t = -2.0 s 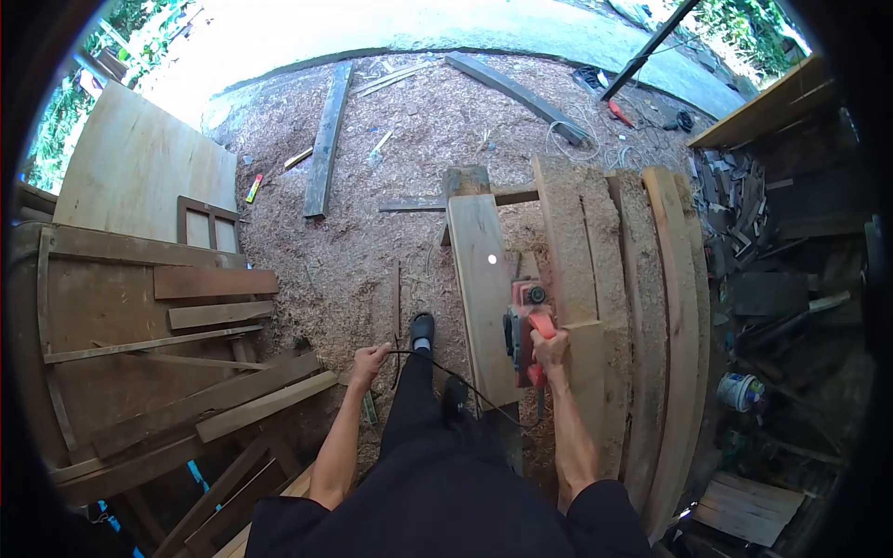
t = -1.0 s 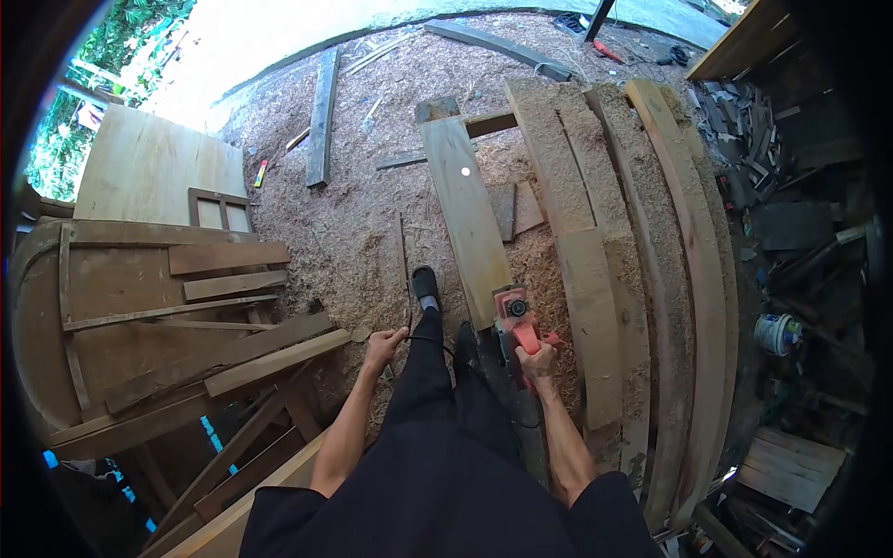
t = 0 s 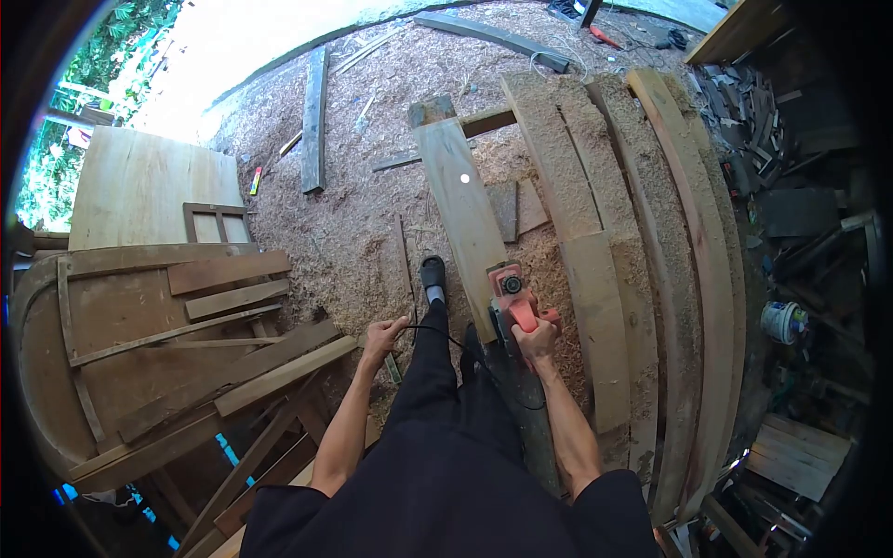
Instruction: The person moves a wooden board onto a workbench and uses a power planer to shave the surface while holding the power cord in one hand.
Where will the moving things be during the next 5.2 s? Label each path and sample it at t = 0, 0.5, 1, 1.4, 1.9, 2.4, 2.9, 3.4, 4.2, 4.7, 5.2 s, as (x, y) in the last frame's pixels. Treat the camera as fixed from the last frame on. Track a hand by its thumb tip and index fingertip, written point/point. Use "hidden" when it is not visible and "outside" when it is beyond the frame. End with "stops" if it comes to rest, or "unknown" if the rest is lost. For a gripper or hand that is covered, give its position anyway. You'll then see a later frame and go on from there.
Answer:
red electric planer: (515, 307) (501, 272) (489, 230) (478, 203) (463, 163) (451, 140) (438, 112) (460, 137) (502, 321) (498, 332) (485, 320)
black power cord: (449, 338) (431, 298) (425, 262) (419, 236) (406, 209) (394, 190) (386, 180) (389, 210) (429, 339) stops
left hand: (405, 316)/(397, 337) (382, 277)/(367, 298) (371, 240)/(359, 263) (362, 217)/(349, 238) (350, 194)/(339, 214) (338, 183)/(328, 203) (329, 185)/(316, 205) (319, 212)/(316, 231) (385, 317)/(378, 338) (391, 330)/(385, 351) (386, 330)/(379, 351)
right hand: (519, 323)/(524, 325) (505, 282)/(511, 284) (492, 239)/(499, 243) (481, 210)/(488, 215) (463, 167)/(471, 175) (454, 138)/(461, 146) (440, 104)/(447, 116) (467, 131)/(470, 142) (506, 334)/(512, 337) (501, 349)/(507, 350) (488, 339)/(495, 339)

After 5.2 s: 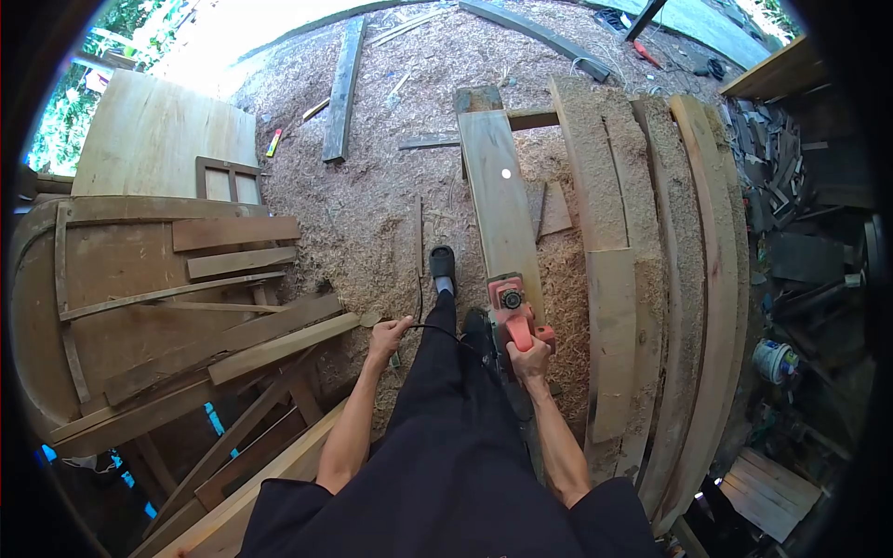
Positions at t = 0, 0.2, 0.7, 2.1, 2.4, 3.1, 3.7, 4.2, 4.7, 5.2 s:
red electric planer: (513, 321) (511, 308) (504, 275) (472, 147) (468, 133) (449, 67) (492, 182) (527, 307) (545, 390) (532, 395)
black power cord: (452, 336) (451, 330) (443, 303) (421, 180) (418, 166) (407, 128) (419, 219) (439, 319) (464, 394) (466, 403)
left hand: (411, 318)/(401, 339) (410, 312)/(399, 334) (402, 289)/(389, 312) (376, 161)/(363, 181) (372, 152)/(358, 171) (341, 128)/(331, 144) (353, 192)/(346, 209) (387, 265)/(376, 285) (424, 357)/(415, 372) (428, 376)/(420, 389)
right hand: (514, 340)/(520, 340) (510, 327)/(516, 328) (501, 292)/(508, 294) (470, 152)/(478, 158) (466, 138)/(474, 144) (450, 68)/(458, 75) (501, 180)/(500, 194) (538, 311)/(537, 322) (546, 399)/(548, 400) (534, 409)/(538, 407)

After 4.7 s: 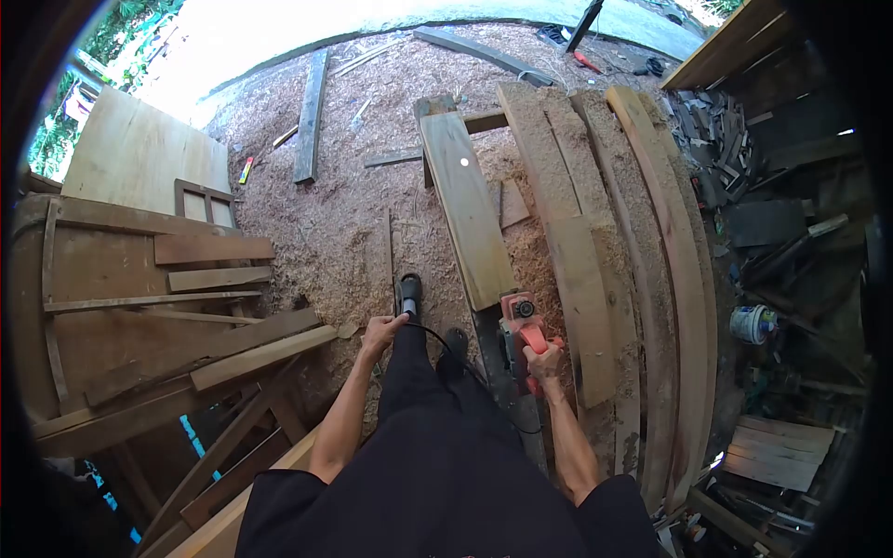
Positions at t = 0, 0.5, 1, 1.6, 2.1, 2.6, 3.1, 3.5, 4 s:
red electric planer: (526, 339) (515, 346) (509, 325) (502, 299) (494, 270) (482, 236) (470, 198) (461, 168) (449, 136)
black power cord: (449, 349) (452, 364) (446, 351) (443, 329) (437, 303) (428, 269) (417, 227) (411, 199) (405, 167)
left hand: (407, 315)/(399, 333) (412, 338)/(406, 354) (406, 330)/(398, 349) (393, 302)/(391, 320) (384, 280)/(375, 302) (376, 246)/(369, 267) (367, 206)/(356, 225) (362, 180)/(350, 196) (358, 150)/(350, 165)
right hand: (529, 346)/(532, 350) (519, 357)/(523, 358) (514, 337)/(518, 337) (506, 306)/(509, 307) (494, 274)/(499, 277) (485, 239)/(490, 245) (471, 200)/(478, 206) (462, 170)/(468, 176) (451, 137)/(457, 144)

